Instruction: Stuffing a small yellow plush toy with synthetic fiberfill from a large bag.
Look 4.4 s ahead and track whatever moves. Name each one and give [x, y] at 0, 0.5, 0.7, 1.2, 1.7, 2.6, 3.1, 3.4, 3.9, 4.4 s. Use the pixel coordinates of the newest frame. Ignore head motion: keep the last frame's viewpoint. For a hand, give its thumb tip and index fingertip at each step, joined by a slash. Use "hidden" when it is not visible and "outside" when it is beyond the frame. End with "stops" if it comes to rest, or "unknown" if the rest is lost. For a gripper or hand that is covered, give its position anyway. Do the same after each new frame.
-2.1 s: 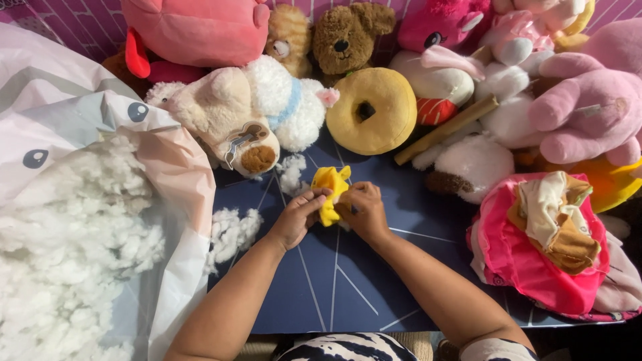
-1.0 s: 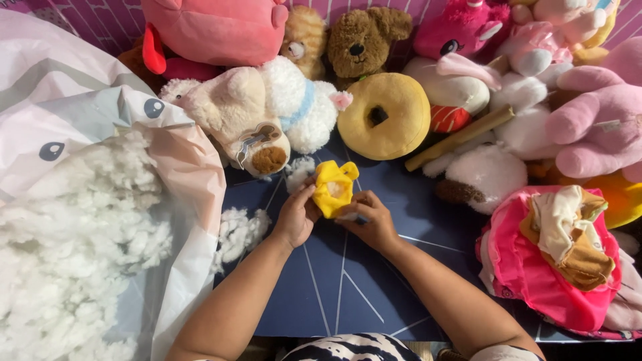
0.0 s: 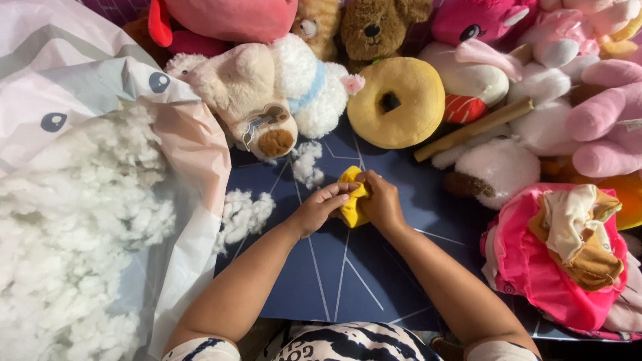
small yellow plush toy: [352, 197] [353, 198] [350, 197] [366, 185] [368, 183] [368, 184] [360, 179] [312, 172] [268, 162] [282, 168]
larger clump of white fiberfill: [243, 215] [243, 215] [243, 212] [303, 203] [318, 203] [327, 207] [323, 197] [323, 197] [291, 210] [327, 183]
smaller clump of white fiberfill: [307, 164] [307, 164] [307, 164] [307, 164] [307, 164] [321, 162] [323, 158] [323, 158] [323, 158] [332, 165]
left hand: [348, 196]/[357, 186] [304, 227]/[273, 185] [288, 240]/[249, 206] [331, 241]/[314, 199] [292, 172]/[283, 164] [331, 186]/[306, 153] [341, 222]/[324, 164] [296, 174]/[286, 164] [253, 162]/[238, 162] [271, 160]/[258, 158]
right hand: [360, 201]/[357, 179] [362, 181]/[365, 172] [357, 180]/[360, 171] [379, 167]/[384, 163] [381, 165]/[386, 160] [376, 166]/[382, 164] [369, 170]/[381, 171] [332, 212]/[342, 191] [270, 222]/[272, 186] [315, 202]/[317, 186]

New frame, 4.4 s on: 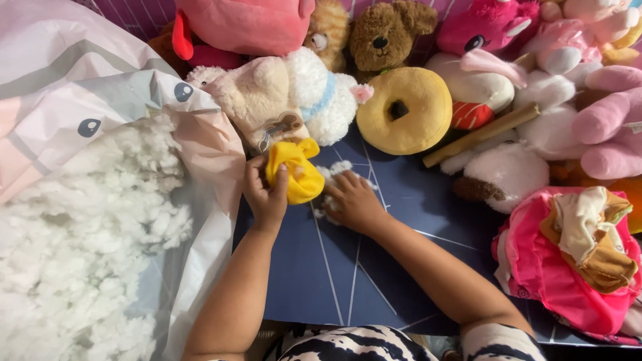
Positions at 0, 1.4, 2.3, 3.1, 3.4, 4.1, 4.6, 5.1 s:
small yellow plush toy: [294, 171] [330, 199] [331, 187] [327, 186] [329, 183] [335, 201] [333, 195] [339, 196]
larger clump of white fiberfill: [336, 189] [395, 184] [395, 184] [382, 206] [381, 204] [408, 188] stops
left hand: [284, 164]/[271, 162] [323, 196]/[324, 190] [321, 190]/[328, 182] [316, 185]/[322, 172] [320, 182]/[322, 166] [333, 202]/[336, 176] [327, 196]/[337, 179] [334, 201]/[341, 179]
right hand: [324, 207]/[326, 191] [343, 197]/[340, 196] [330, 192]/[343, 197] [356, 183]/[363, 153] [367, 162]/[360, 159] [337, 192]/[335, 191] [331, 199]/[330, 192] [341, 189]/[334, 187]

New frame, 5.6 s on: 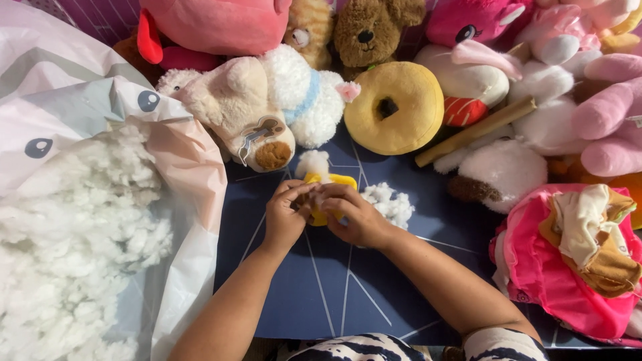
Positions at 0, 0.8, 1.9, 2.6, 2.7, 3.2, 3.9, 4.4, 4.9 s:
small yellow plush toy: [323, 197] [336, 196] [330, 197] [324, 202] [322, 203] [309, 185] [321, 192] [324, 193] [323, 201]
left hand: [308, 202]/[314, 184] [326, 202]/[330, 197] [325, 198]/[327, 178] [313, 200]/[319, 180] [313, 202]/[317, 180] [284, 188]/[282, 182] [310, 194]/[295, 172] [312, 197]/[298, 173] [320, 193]/[319, 185]
right hand: [322, 210]/[318, 206] [351, 191]/[353, 189] [347, 190]/[344, 179] [315, 213]/[330, 203] [312, 216]/[318, 198] [357, 180]/[365, 166] [320, 207]/[317, 199] [320, 228]/[316, 224] [317, 215]/[322, 190]

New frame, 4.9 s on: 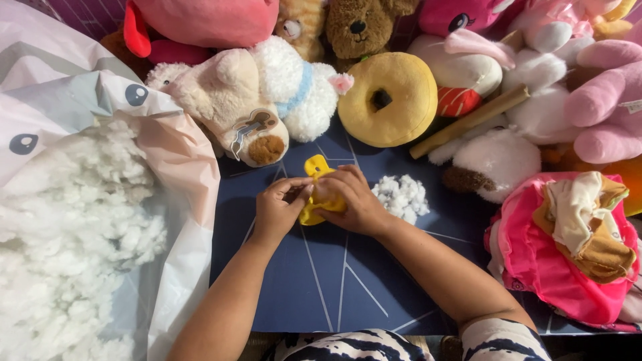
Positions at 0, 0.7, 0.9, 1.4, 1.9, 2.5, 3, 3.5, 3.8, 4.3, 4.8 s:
small yellow plush toy: [318, 195] [325, 184] [323, 184] [323, 182] [322, 192] [324, 192] [320, 191] [324, 189] [325, 192] [324, 195] [317, 189]
larger clump of white fiberfill: [401, 197] [401, 197] [401, 197] [401, 197] [401, 197] [385, 194] [366, 192] [317, 199] [318, 193] [315, 192] [310, 188]
left hand: [314, 186]/[313, 179] [318, 198]/[310, 172] [310, 196]/[305, 167] [304, 193]/[306, 167] [313, 186]/[308, 185] [308, 182]/[304, 184] [304, 181]/[298, 179] [309, 185]/[306, 186] [313, 186]/[313, 189] [308, 181]/[313, 182] [302, 177]/[306, 179]
right hand: [311, 208]/[316, 183] [314, 207]/[317, 191] [312, 207]/[309, 191] [312, 206]/[314, 192] [322, 201]/[329, 187] [360, 246]/[360, 187] [350, 179]/[359, 182] [318, 207]/[318, 201] [316, 200]/[320, 193] [310, 190]/[315, 193] [311, 199]/[311, 194]

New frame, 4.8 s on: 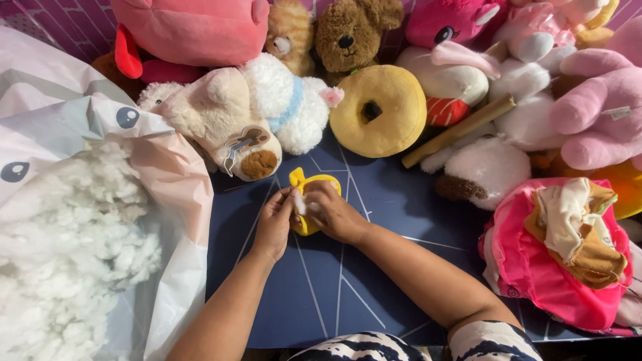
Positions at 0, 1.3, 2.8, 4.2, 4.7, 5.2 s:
larger clump of white fiberfill: [303, 204] [313, 202] [319, 194] [303, 201] [304, 197] [305, 193]
left hand: [296, 190]/[300, 191] [297, 189]/[299, 193] [309, 198]/[309, 202] [295, 186]/[298, 187] [298, 193]/[301, 192] [298, 191]/[301, 191]
right hand: [305, 212]/[306, 207] [314, 211]/[313, 200] [315, 201]/[318, 188] [305, 204]/[302, 199] [306, 201]/[307, 196] [305, 202]/[302, 201]

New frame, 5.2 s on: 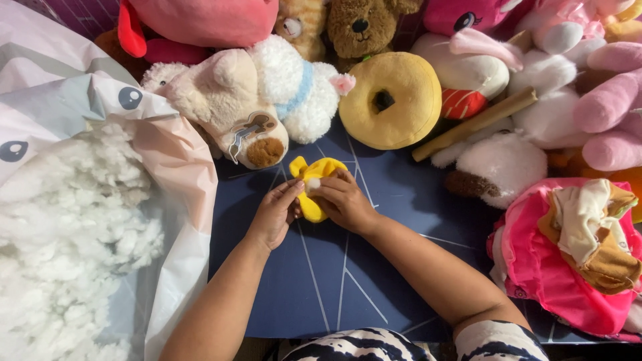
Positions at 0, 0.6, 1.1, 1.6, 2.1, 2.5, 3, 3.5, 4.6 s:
left hand: [304, 182]/[307, 181] [300, 181]/[303, 180] [306, 187]/[308, 181] [329, 204]/[319, 174] [304, 186]/[306, 172] [286, 190]/[296, 178] [284, 173]/[291, 176] [290, 171]/[295, 177] [289, 173]/[299, 173]
right hand: [312, 193]/[309, 192] [298, 218]/[304, 191] [312, 204]/[320, 202] [322, 195]/[322, 191] [303, 218]/[319, 204] [299, 221]/[311, 191] [350, 153]/[346, 144] [389, 144]/[380, 135] [339, 177]/[328, 165]

